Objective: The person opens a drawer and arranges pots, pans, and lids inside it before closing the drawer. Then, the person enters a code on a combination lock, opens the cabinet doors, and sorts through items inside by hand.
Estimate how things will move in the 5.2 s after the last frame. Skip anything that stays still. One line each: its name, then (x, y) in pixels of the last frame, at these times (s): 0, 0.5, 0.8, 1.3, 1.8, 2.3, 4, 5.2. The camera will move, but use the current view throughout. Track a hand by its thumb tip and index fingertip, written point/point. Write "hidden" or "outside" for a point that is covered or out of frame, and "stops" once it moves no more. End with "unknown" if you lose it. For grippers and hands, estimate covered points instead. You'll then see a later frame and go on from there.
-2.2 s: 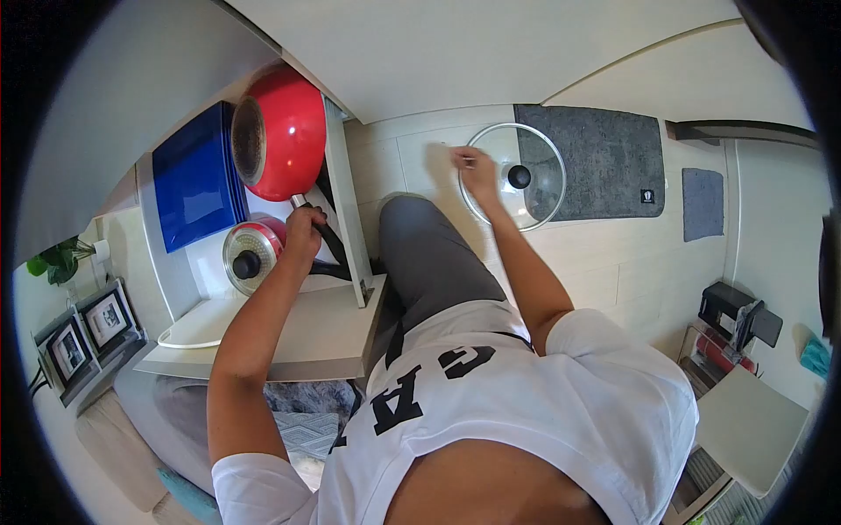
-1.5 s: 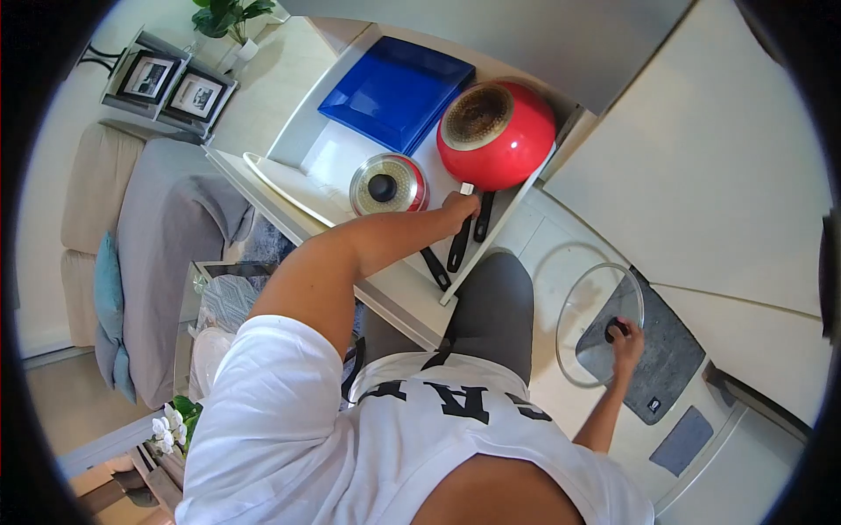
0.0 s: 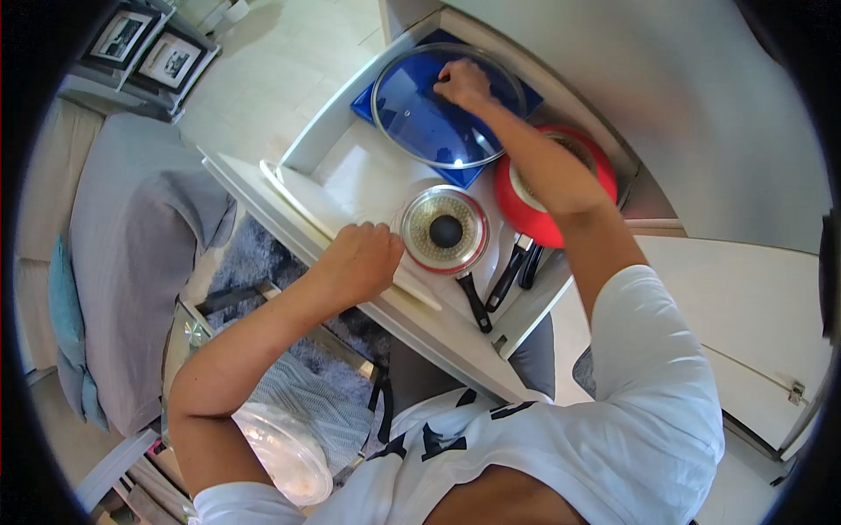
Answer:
large glass lid: (448, 105) (457, 104) (475, 105) (501, 116) (511, 143) (555, 177) (561, 196) (549, 197)
small glass lid: (444, 230) (444, 230) (444, 230) (444, 230) (444, 230) (442, 228) (458, 241) (446, 230)
white cutting board: (344, 234) (360, 250) (360, 250) (352, 248) (361, 246) (355, 250) stops
left hand: (383, 255)/(380, 252) (353, 208)/(355, 203) (382, 192)/(410, 176) (353, 229)/(357, 219) (407, 279)/(415, 278) (424, 234)/(419, 188) (457, 144)/(455, 155) (446, 212)/(442, 192)
right hand: (437, 86)/(443, 76) (450, 87)/(456, 71) (478, 90)/(485, 72) (515, 100)/(519, 84) (513, 132)/(516, 115) (533, 172)/(533, 163) (551, 182)/(551, 170) (548, 187)/(551, 176)

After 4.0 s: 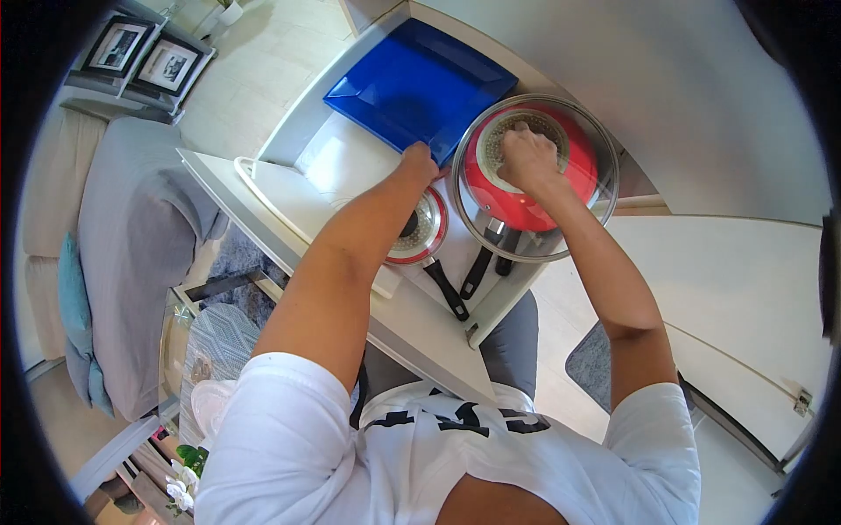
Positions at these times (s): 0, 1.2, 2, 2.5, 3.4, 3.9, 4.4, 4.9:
large glass lid: (534, 177) (515, 177) (403, 120) (422, 95) stops
white cutting board: (300, 213) (300, 213) (300, 213) (300, 213) (300, 213) (311, 232) (311, 230) (297, 219)
left hand: (432, 131)/(433, 142) (411, 197)/(412, 178) (326, 148)/(340, 141) (362, 121)/(364, 116) (368, 87)/(355, 83) (266, 147)/(221, 130) (239, 176)/(224, 143) (232, 179)/(224, 140)
right hand: (512, 159)/(512, 148) (496, 162)/(501, 151) (368, 106)/(373, 89) (395, 80)/(399, 68) (419, 96)/(422, 78) (342, 174)/(354, 156) (339, 215)/(336, 192) (316, 195)/(304, 181)

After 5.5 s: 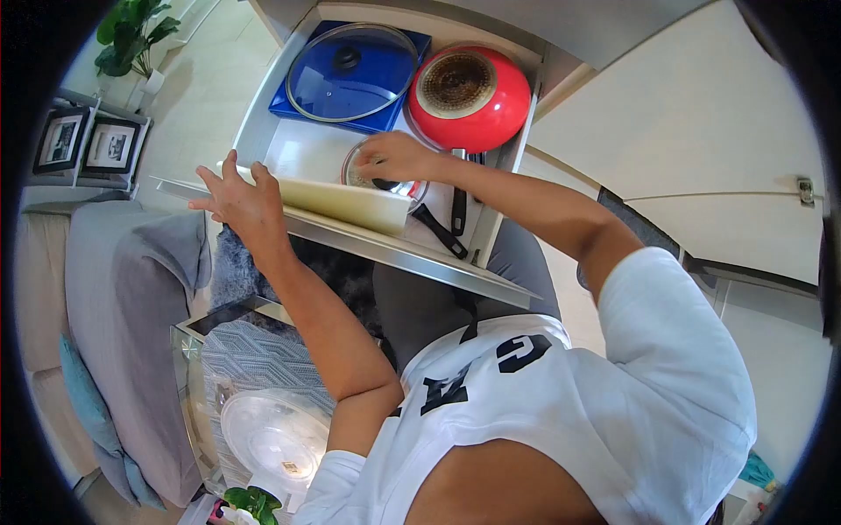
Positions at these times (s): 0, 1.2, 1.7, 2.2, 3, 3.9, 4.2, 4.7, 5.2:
small glass lid: (384, 173) (402, 165) (382, 166) (389, 181) (383, 182) (380, 172) (370, 169) stops
white cutting board: (328, 201) (313, 193) (319, 206) stops
left hand: (254, 162)/(231, 149) (296, 198)/(302, 186) (360, 177)/(319, 185) (368, 179)/(353, 151) (361, 180)/(351, 161) (352, 179)/(350, 179) (348, 176)/(347, 177) (324, 155)/(321, 120) (296, 188)/(234, 154)
right hand: (363, 173)/(368, 171) (413, 170)/(414, 141) (381, 174)/(379, 150) (427, 221)/(431, 206) (422, 224)/(426, 207) (417, 173)/(413, 149) (403, 164)/(400, 138) (430, 168)/(430, 146) (544, 209)/(548, 216)

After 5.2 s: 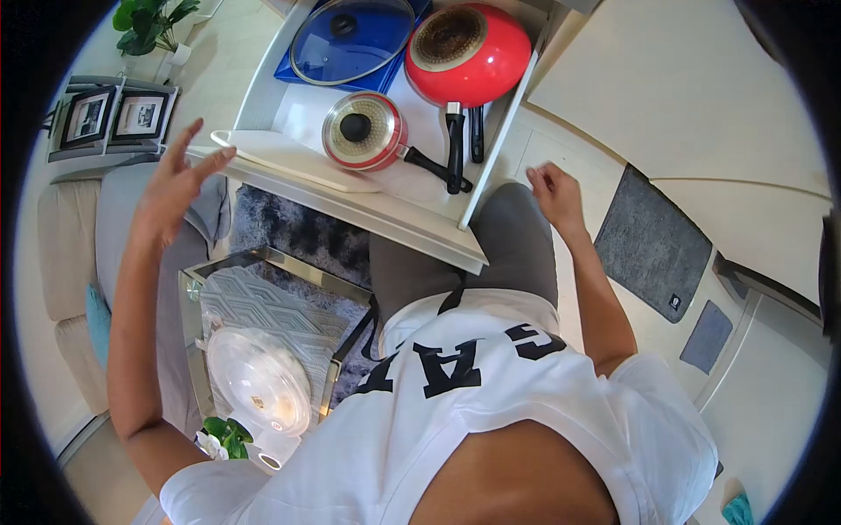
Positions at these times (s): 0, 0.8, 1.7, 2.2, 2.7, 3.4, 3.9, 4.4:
drawer with gray front: (335, 210) (335, 210) (299, 174) (329, 119) (371, 60) (407, 20) (431, 0) (431, 0)
left hand: (232, 150)/(201, 126) (376, 293)/(366, 269) (391, 198)/(357, 172) (430, 116)/(384, 112) (473, 43)/(446, 42) (495, 2)/outside unknown
right hand: (530, 169)/(537, 178) (470, 209)/(469, 206) (431, 182)/(427, 189) (462, 103)/(452, 88) (572, 81)/(558, 79) unknown

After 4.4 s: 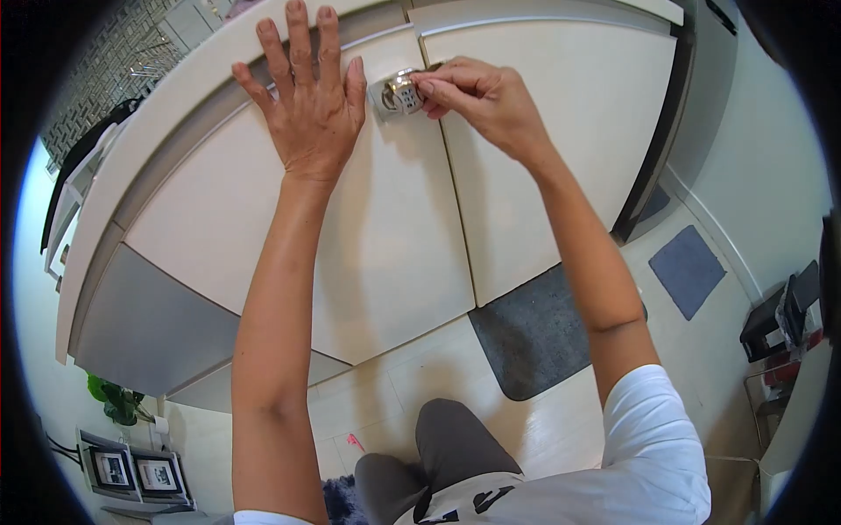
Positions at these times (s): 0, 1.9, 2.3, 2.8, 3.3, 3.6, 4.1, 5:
left hand: (359, 57)/(338, 6) (346, 68)/(322, 17) (351, 66)/(323, 14) (343, 72)/(332, 23) (355, 75)/(331, 41) (346, 74)/(340, 40) stops

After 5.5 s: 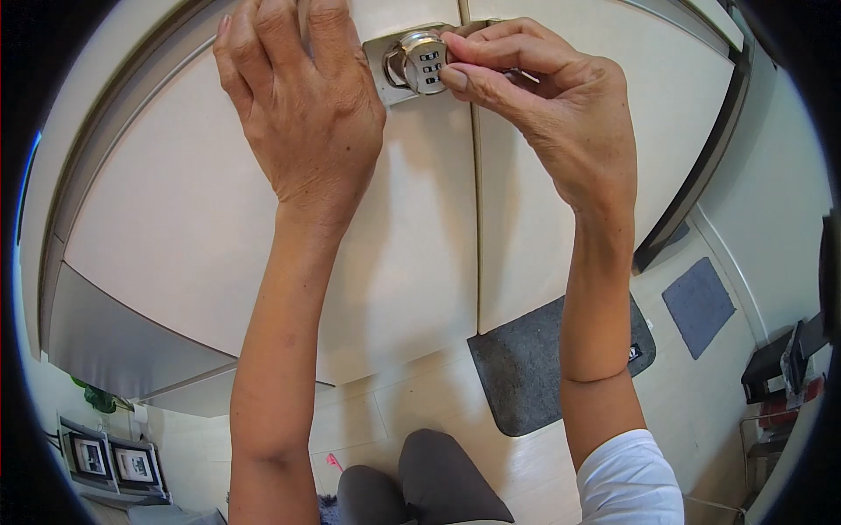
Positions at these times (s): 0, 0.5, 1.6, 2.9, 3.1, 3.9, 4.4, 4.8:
right hand: (458, 69)/(446, 39) (453, 66)/(445, 38) (440, 61)/(439, 43) stops

